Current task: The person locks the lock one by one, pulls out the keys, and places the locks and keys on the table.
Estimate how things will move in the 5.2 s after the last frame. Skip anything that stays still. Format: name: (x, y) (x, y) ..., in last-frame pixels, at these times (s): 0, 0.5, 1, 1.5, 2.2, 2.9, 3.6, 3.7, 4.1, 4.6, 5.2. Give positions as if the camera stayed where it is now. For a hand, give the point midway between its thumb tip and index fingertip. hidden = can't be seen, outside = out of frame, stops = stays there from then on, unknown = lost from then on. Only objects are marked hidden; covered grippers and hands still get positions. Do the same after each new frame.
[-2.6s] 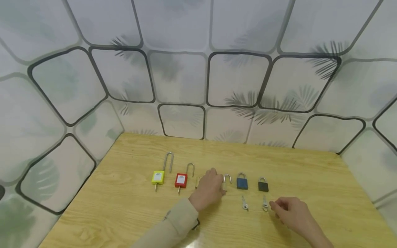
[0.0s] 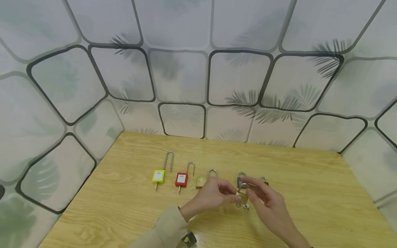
small brass padlock: (242, 195) (240, 192) (241, 194) (239, 195) (235, 195) (232, 194) (231, 187) (231, 186) (232, 187) (231, 186) (230, 184)
small silver key: (239, 205) (238, 201) (239, 204) (237, 205) (235, 206) (234, 201) (232, 197) stops
left hand: (239, 198) (238, 193) (238, 195) (236, 197) (235, 198) (231, 195) (230, 189) (230, 189) (231, 188) (230, 188) (230, 184)
right hand: (245, 184) (245, 187) (243, 189) (240, 192) (237, 194) (235, 191) (231, 201) (231, 199) stops

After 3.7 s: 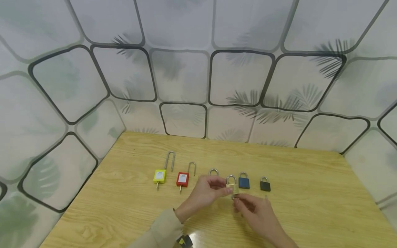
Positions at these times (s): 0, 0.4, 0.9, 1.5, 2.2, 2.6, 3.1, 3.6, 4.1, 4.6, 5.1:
small brass padlock: (232, 186) (233, 187) (233, 186) (232, 184) (231, 183) (233, 184) (231, 185) (231, 182) (232, 182) (232, 181) (223, 173)

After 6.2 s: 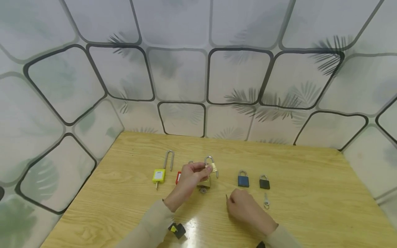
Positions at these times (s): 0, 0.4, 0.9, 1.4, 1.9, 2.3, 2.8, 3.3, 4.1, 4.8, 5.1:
small brass padlock: (212, 166) (211, 167) (222, 177) (226, 180) stops
large brass padlock: (205, 181) (205, 181) hidden hidden hidden hidden (207, 182) (206, 180) (210, 179) (218, 179) (219, 181)
larger silver key with ring: (203, 190) (203, 190) (203, 190) (203, 190) (203, 190) (203, 190) (203, 190) (205, 192) (210, 192) (215, 192) (217, 193)
left hand: (211, 167) (211, 168) (221, 178) (226, 181) (221, 182) (217, 175) (205, 181) (205, 188) (210, 183) (216, 181) (218, 183)
right hand: (231, 205) (229, 205) (251, 196) (258, 198) (258, 199) (261, 201) (262, 203) (262, 205) (259, 202) (243, 176) (241, 176)

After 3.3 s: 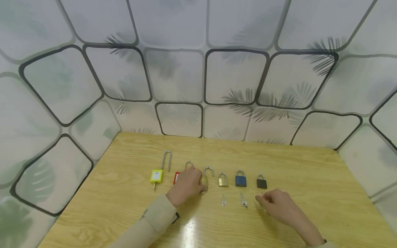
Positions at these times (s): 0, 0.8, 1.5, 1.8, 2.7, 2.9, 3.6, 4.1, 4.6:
large brass padlock: (204, 180) (208, 179) (216, 179) (216, 181) (223, 185) (224, 185) (226, 187) stops
larger silver key with ring: (202, 192) (207, 192) (212, 192) (214, 192) (220, 197) (221, 198) (223, 200) stops
left hand: (203, 188) (207, 183) (214, 181) (215, 183) (221, 186) (222, 187) (225, 189) stops
right hand: (260, 204) (256, 202) (240, 176) (238, 176) (238, 175) (237, 174) (231, 173) (229, 173) (227, 175)

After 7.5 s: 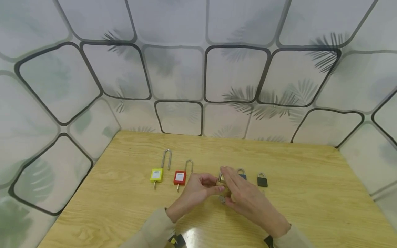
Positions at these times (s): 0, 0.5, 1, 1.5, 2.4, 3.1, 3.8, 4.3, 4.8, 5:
large brass padlock: (225, 188) (223, 189) (223, 189) (222, 190) (216, 177) (218, 175) (217, 173) (216, 172) (208, 162) (201, 161)
larger silver key with ring: (222, 199) (221, 201) (221, 202) (220, 202) (216, 192) (219, 190) (219, 189) (218, 188) (214, 193) (213, 197)
left hand: (223, 186) (222, 188) (222, 189) (221, 188) (213, 177) (215, 174) (214, 172) (213, 170) (204, 162) (198, 160)
right hand: (225, 183) (224, 184) (224, 186) (223, 185) (227, 186) (219, 190) (217, 189) (217, 189) (214, 198) (214, 203)

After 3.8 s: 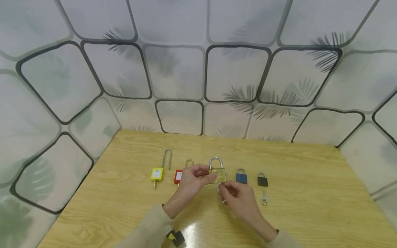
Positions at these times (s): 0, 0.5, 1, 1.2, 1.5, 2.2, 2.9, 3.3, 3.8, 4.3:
large brass padlock: (217, 172) (217, 172) (209, 162) (202, 160) (198, 161) (196, 164) (197, 165) (204, 170) (207, 174) (207, 175)
larger silver key with ring: (219, 189) (219, 187) (215, 193) (214, 196) (210, 201) (205, 197) stops
left hand: (215, 171) (213, 170) (205, 161) (198, 159) (195, 160) (193, 163) (193, 164) (201, 170) (205, 172) (205, 174)
right hand: (217, 188) (218, 188) (215, 197) (214, 202) (213, 207) (210, 198) (210, 199) (234, 188) (252, 187) (251, 189)

